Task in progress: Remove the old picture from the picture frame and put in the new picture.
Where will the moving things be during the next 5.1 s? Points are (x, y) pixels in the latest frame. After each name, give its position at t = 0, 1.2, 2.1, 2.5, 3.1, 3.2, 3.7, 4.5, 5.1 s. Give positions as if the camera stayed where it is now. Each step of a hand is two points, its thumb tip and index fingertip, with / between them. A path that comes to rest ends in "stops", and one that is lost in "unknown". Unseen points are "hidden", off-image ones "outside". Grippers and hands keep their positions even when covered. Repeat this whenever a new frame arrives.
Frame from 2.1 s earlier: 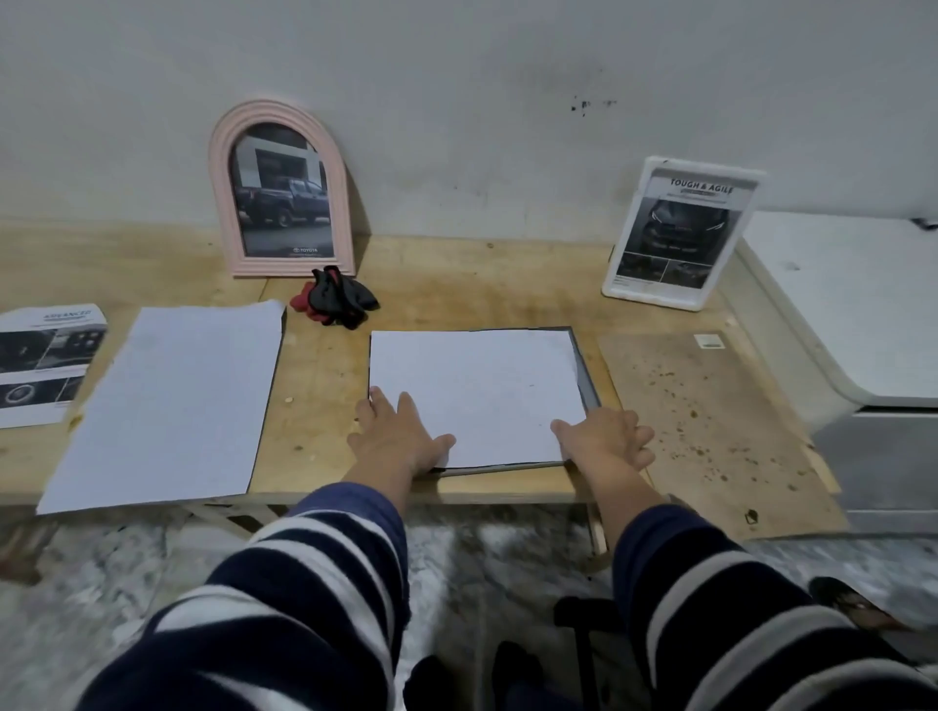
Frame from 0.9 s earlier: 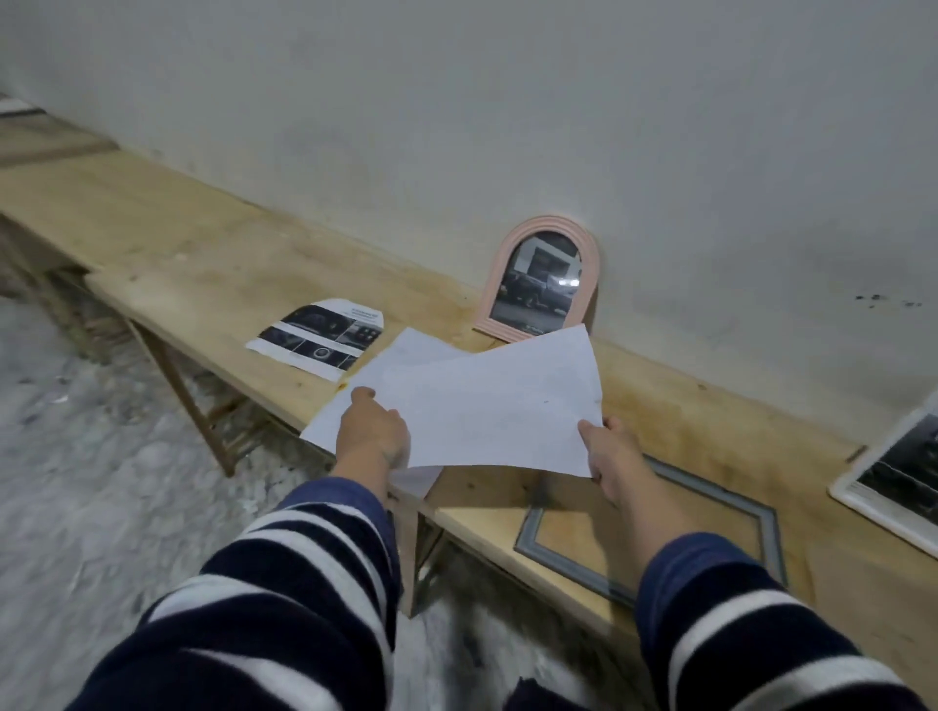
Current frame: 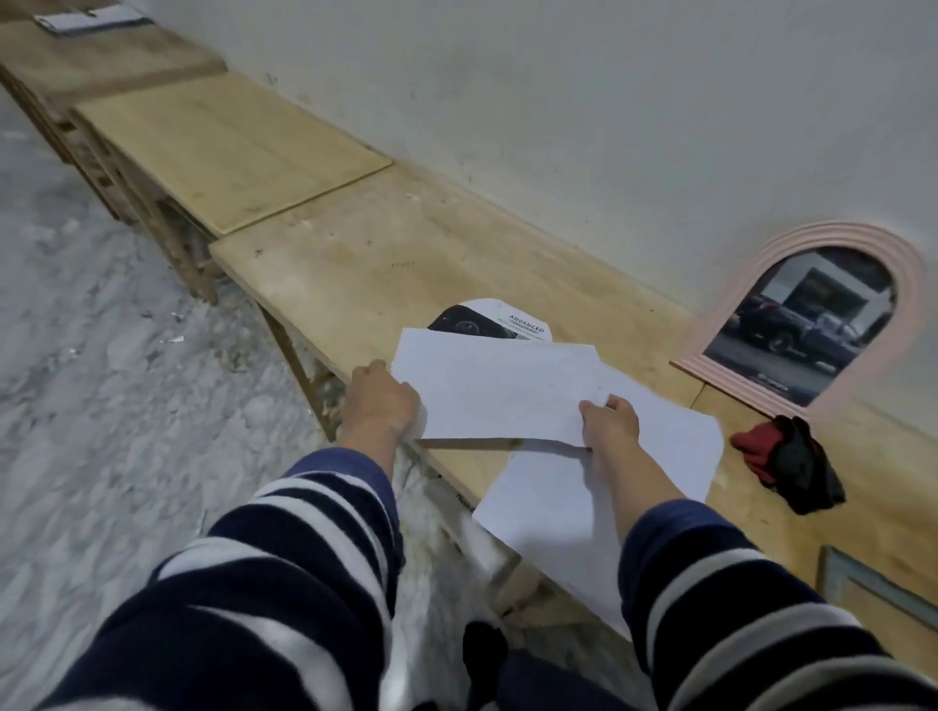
smooth white picture sheet: (495, 387) (467, 328) stops
Intelli Nusa picture with white back: (589, 491) (593, 473) (666, 483) (837, 551) outside outside outside outside outside
left hand: (398, 379)/(380, 361) (519, 404)/(517, 391) (591, 489)/(537, 425) (684, 477)/(673, 459) outside/(931, 639) outside outside outside outside
right hand: (586, 407)/(591, 400) (663, 448)/(664, 423) (751, 521)/(743, 516) (903, 621)/(902, 606) outside outside outside outside outside

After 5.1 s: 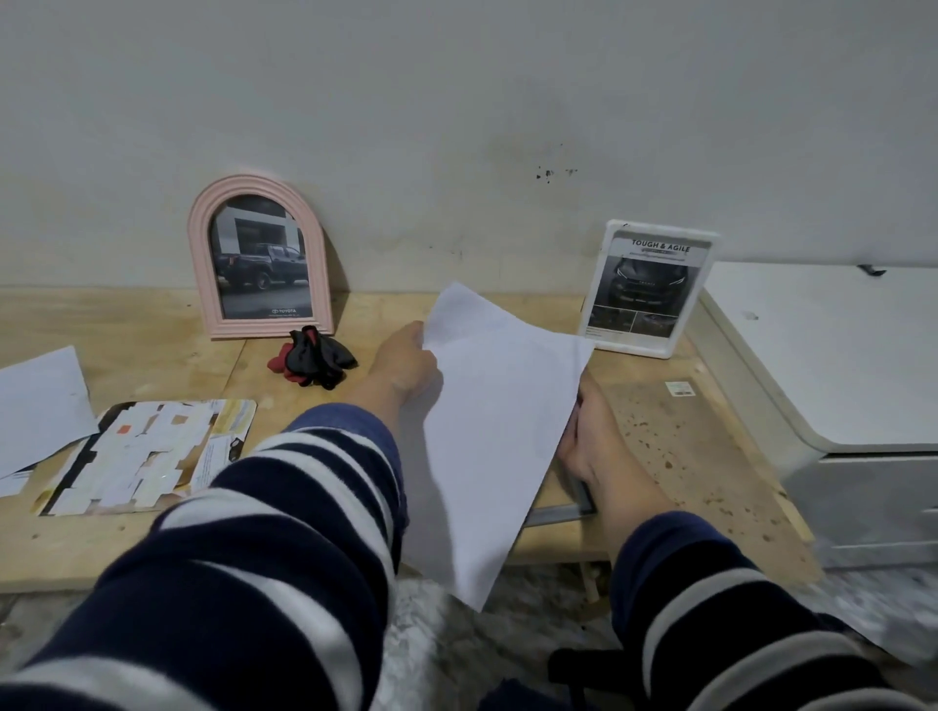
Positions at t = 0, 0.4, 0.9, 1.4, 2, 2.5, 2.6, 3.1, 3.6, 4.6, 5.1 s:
Intelli Nusa picture with white back: (476, 425) (457, 417) (467, 455) (460, 478) (474, 458) (546, 485) stops
stained brown backing board: (696, 472) (696, 472) (696, 472) (696, 472) (696, 472) (696, 472) (696, 472) (667, 472) (676, 448) (474, 428) (471, 431)
left hand: (424, 354)/(438, 346) (447, 359)/(474, 325) (456, 476)/(437, 441) (459, 500)/(424, 452) (440, 490)/(400, 443) (549, 479)/(539, 438) (563, 488)/(558, 451) (558, 493)/(555, 456) (580, 416)/(552, 385) (353, 455)/(328, 447) (367, 462)/(345, 451)
right hand: (558, 366)/(534, 374) (549, 432)/(556, 424) (562, 476)/(573, 457) (562, 477)/(565, 448) (560, 484)/(553, 445) (696, 522)/(698, 507) (729, 553)/(757, 536) (738, 578)/(744, 574) (791, 568)/(796, 544) (590, 419)/(576, 409) (577, 410)/(566, 395)

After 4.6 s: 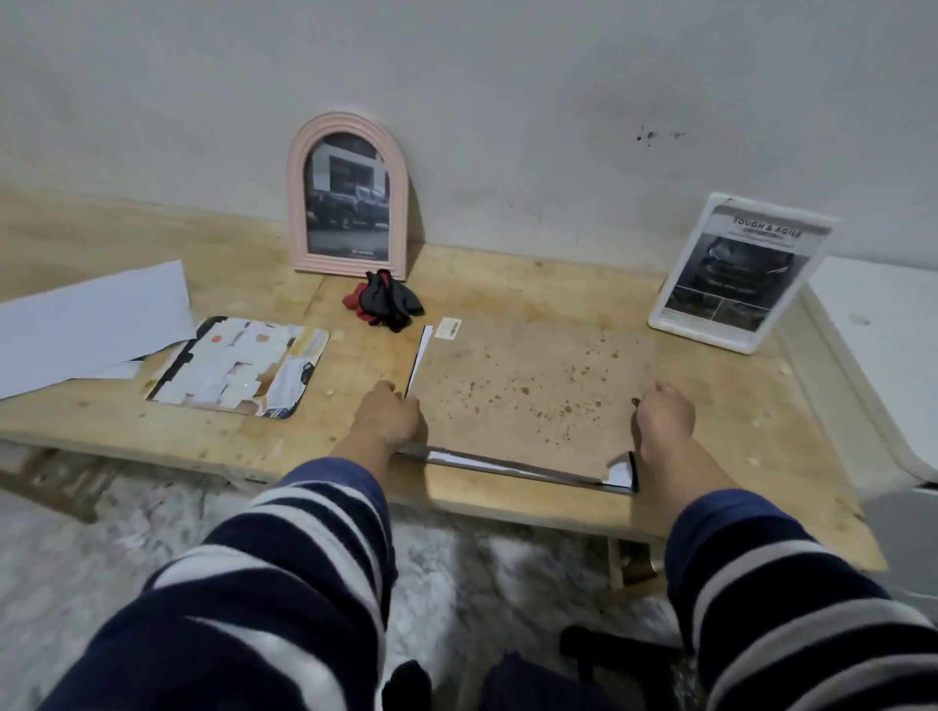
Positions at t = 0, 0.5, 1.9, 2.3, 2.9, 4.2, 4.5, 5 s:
left hand: (411, 395)/(388, 385) (423, 403)/(404, 391) (448, 438)/(409, 395) (446, 445)/(406, 391) (482, 440)/(471, 367) (592, 380)/(589, 354) (592, 407)/(585, 349) (590, 404)/(591, 344)
right hand: (654, 398)/(640, 387) (641, 388)/(630, 372) (514, 459)/(561, 400) (510, 463)/(551, 397) (582, 447)/(584, 409) (632, 393)/(631, 395) (609, 384)/(624, 403) (610, 390)/(616, 393)

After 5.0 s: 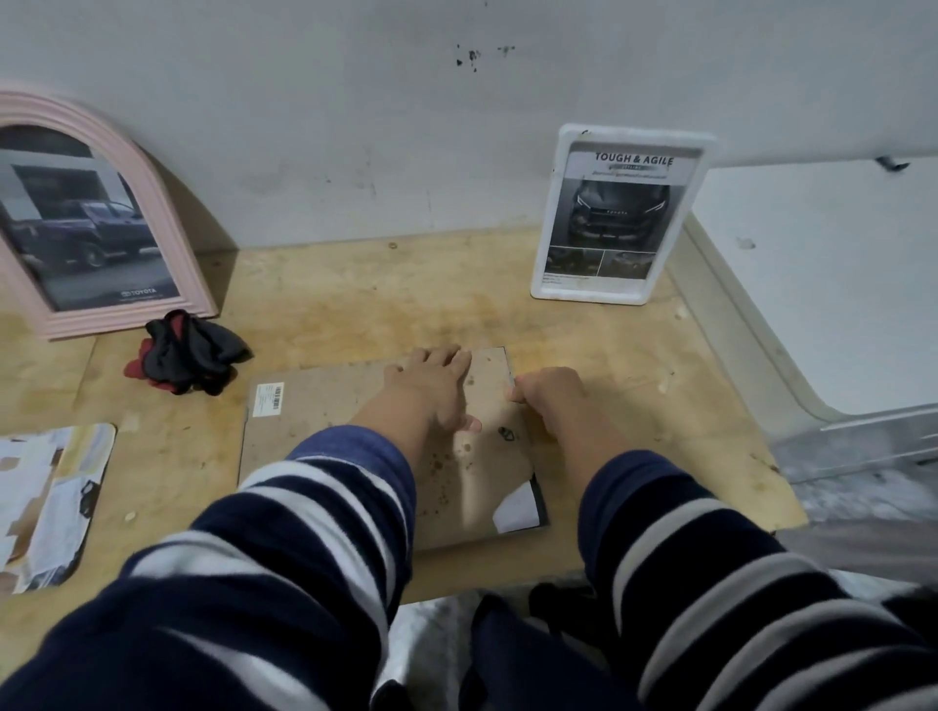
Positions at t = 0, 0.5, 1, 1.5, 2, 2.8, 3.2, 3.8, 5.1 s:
gray rectangular picture frame: (388, 454) (388, 454) (388, 454) (388, 454) (388, 454) (388, 454) (388, 454) (388, 454) (373, 429)
stained brown backing board: (390, 447) (396, 451) (392, 454) (393, 459) (388, 457) (392, 462) (395, 460) (399, 457) (366, 415)
left hand: (480, 423)/(469, 343) (463, 427)/(441, 349) (464, 436)/(443, 359) (458, 430)/(433, 358) (328, 427)/(298, 365) (338, 451)/(306, 374) (338, 444)/(303, 373) (341, 447)/(303, 378) (125, 371)/(204, 407)
right hand: (503, 393)/(511, 390) (481, 349)/(508, 353) (477, 356)/(509, 354) (482, 359)/(511, 357) (362, 364)/(359, 359) (332, 375)/(358, 381) (315, 386)/(360, 382) (323, 380)/(359, 378) (548, 410)/(520, 372)

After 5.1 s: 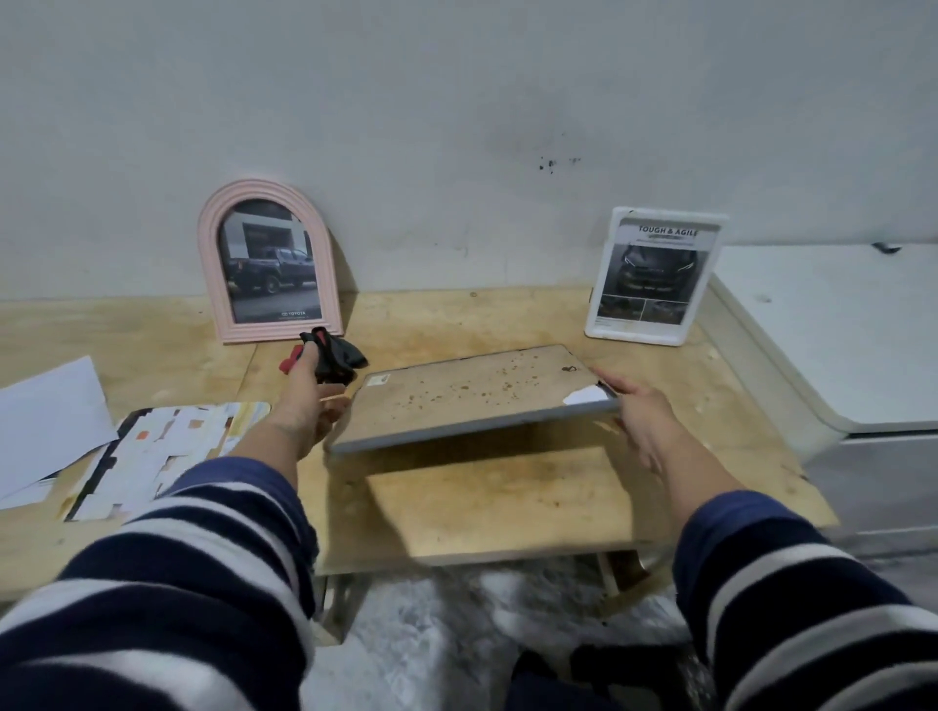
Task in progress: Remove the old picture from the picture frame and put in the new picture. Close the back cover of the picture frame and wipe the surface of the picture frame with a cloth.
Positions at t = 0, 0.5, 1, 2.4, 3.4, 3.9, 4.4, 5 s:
Intelli Nusa picture with white back: hidden (464, 337) (476, 370) (474, 382) stops
gray rectangular picture frame: (476, 403) (465, 335) (476, 372) (477, 386) stops
black and red cloth: (328, 356) (328, 356) (328, 356) (317, 359) (384, 348) (394, 411) (432, 378) (413, 410)
left hand: (320, 344)/(355, 381) (338, 313)/(362, 331) (354, 338)/(373, 365) (410, 436)/(372, 397) (415, 433)/(358, 387) (414, 433)/(354, 385) (421, 439)/(378, 392) (421, 439)/(378, 393)
right hand: (608, 399)/(586, 371) (587, 318)/(589, 312) (586, 340)/(571, 354) (327, 345)/(324, 323) (384, 349)/(376, 345) (392, 412)/(379, 401) (422, 362)/(417, 344) (421, 408)/(394, 399)

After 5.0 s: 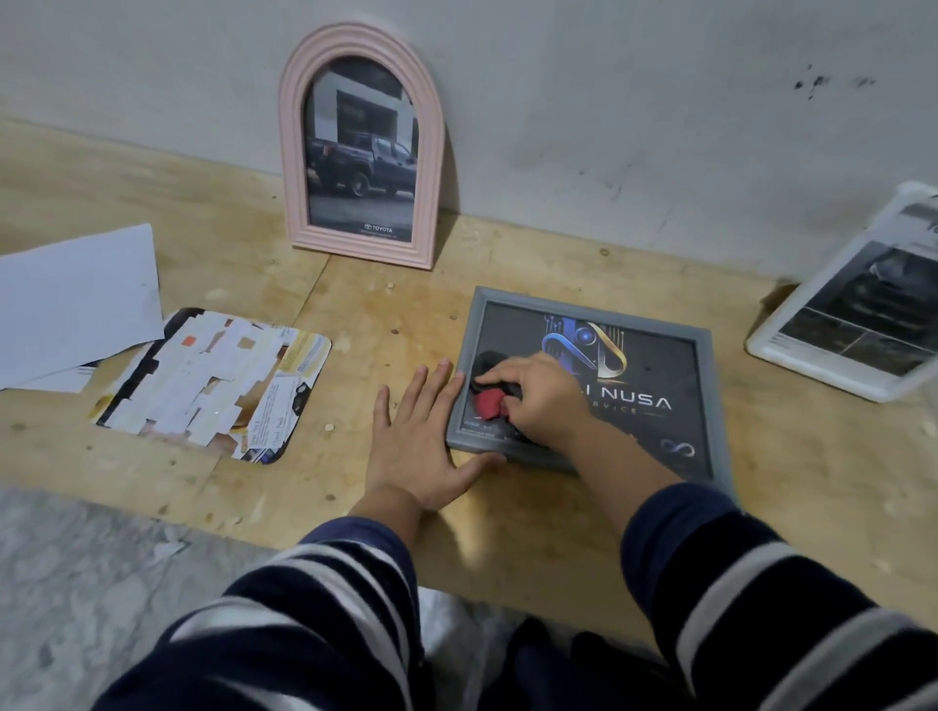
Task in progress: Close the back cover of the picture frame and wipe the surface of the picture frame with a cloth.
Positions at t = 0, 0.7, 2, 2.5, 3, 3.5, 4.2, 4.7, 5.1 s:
black and red cloth: (495, 390) (542, 430) (584, 442) (597, 347) (585, 416) (664, 389) (629, 430) (743, 406) (676, 363)
left hand: (503, 448)/(460, 365) (490, 433)/(462, 368) (500, 451)/(461, 371) (583, 472)/(545, 385) (584, 470)/(545, 380) (591, 471)/(553, 385) (584, 468)/(547, 389) (675, 482)/(653, 395) (672, 481)/(642, 388)
right hand: (509, 397)/(476, 375) (547, 419)/(520, 399) (581, 411)/(566, 407) (589, 315)/(586, 320) (578, 396)/(578, 388) (667, 354)/(650, 358) (622, 421)/(611, 402) (731, 372)/(716, 364) (664, 359)/(670, 344)

